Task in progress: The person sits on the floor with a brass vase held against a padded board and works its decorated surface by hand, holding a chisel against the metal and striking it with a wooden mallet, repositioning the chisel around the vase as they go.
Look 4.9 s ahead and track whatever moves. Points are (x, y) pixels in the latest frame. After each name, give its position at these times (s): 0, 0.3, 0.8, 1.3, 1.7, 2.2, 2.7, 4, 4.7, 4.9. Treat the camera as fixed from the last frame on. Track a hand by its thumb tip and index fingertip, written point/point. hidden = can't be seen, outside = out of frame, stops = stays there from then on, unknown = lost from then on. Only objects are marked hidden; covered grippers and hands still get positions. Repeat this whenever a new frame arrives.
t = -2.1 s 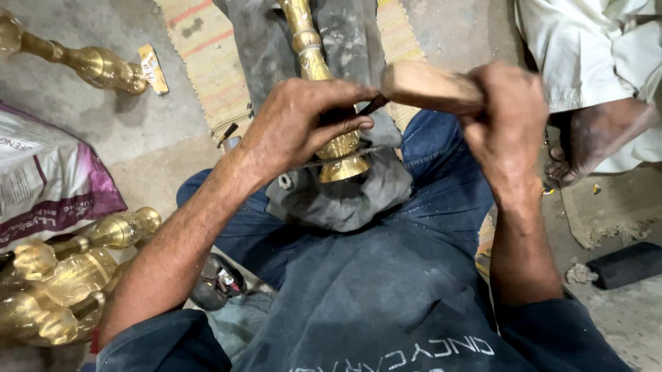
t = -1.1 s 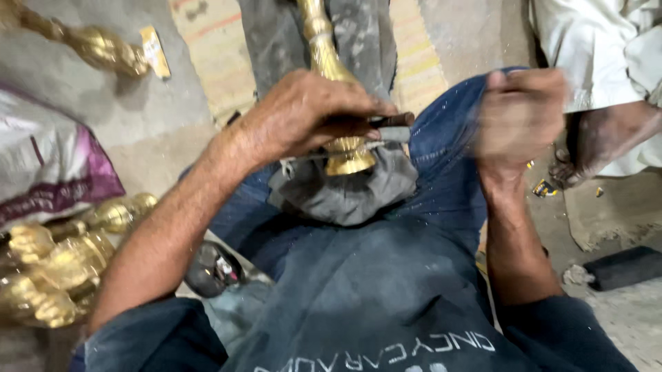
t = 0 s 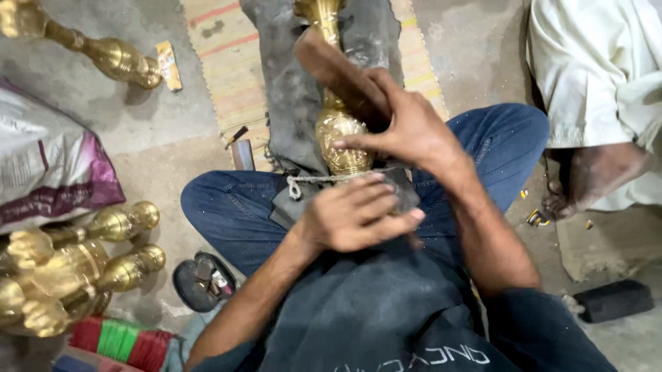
engraved brass vase: (339, 114) (327, 111) (315, 109) stops
dark metal chisel: (412, 236) (421, 224) (385, 176) (343, 120) (344, 122) (349, 128) (357, 128) (365, 139) (363, 146) (359, 153)
wooden mallet: (350, 85) (350, 85) (337, 94) (388, 65) (442, 57) (416, 94) (427, 102) (482, 100) (471, 112) (491, 104)
left hand: (395, 218)/(415, 212) (395, 219)/(421, 210) (348, 159)/(341, 132) (351, 141)/(340, 111) (349, 140)/(342, 113) (355, 141)/(348, 109) (360, 144)/(357, 112) (359, 159)/(362, 131) (354, 166)/(358, 138) (350, 168)/(354, 143)
right hand: (343, 147)/(361, 80) (341, 146)/(340, 70) (340, 138)/(327, 76) (407, 108)/(421, 58) (445, 97)/(475, 63) (453, 106)/(466, 92) (451, 115)/(473, 109) (450, 129)/(466, 117) (447, 127)/(464, 116) (442, 129)/(459, 115)

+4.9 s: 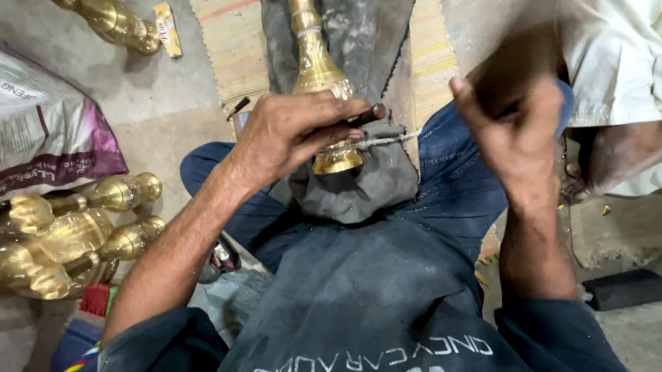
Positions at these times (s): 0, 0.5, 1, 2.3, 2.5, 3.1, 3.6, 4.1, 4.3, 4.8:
dark metal chisel: (362, 119) hidden hidden (343, 30) (353, 31) (356, 35) (349, 34) (337, 33) (329, 34) (320, 34)
wooden mallet: (512, 64) (419, 102) (379, 70) outside outside outside (416, 3) outside outside outside
left hand: (351, 135)/(356, 107) (348, 135)/(355, 112) (329, 130)/(332, 105) (345, 52)/(347, 30) (357, 53)/(362, 24) (358, 57)/(363, 30) (350, 55)/(356, 29) (338, 54)/(338, 24) (335, 55)/(331, 22) (328, 56)/(321, 28)
right hand: (455, 94)/(475, 76) (462, 101)/(473, 80) (404, 85)/(413, 42) (410, 43)/(419, 1) (425, 15)/outside (438, 17)/(455, 13) (435, 21)/(443, 7) (423, 9)/outside outside outside

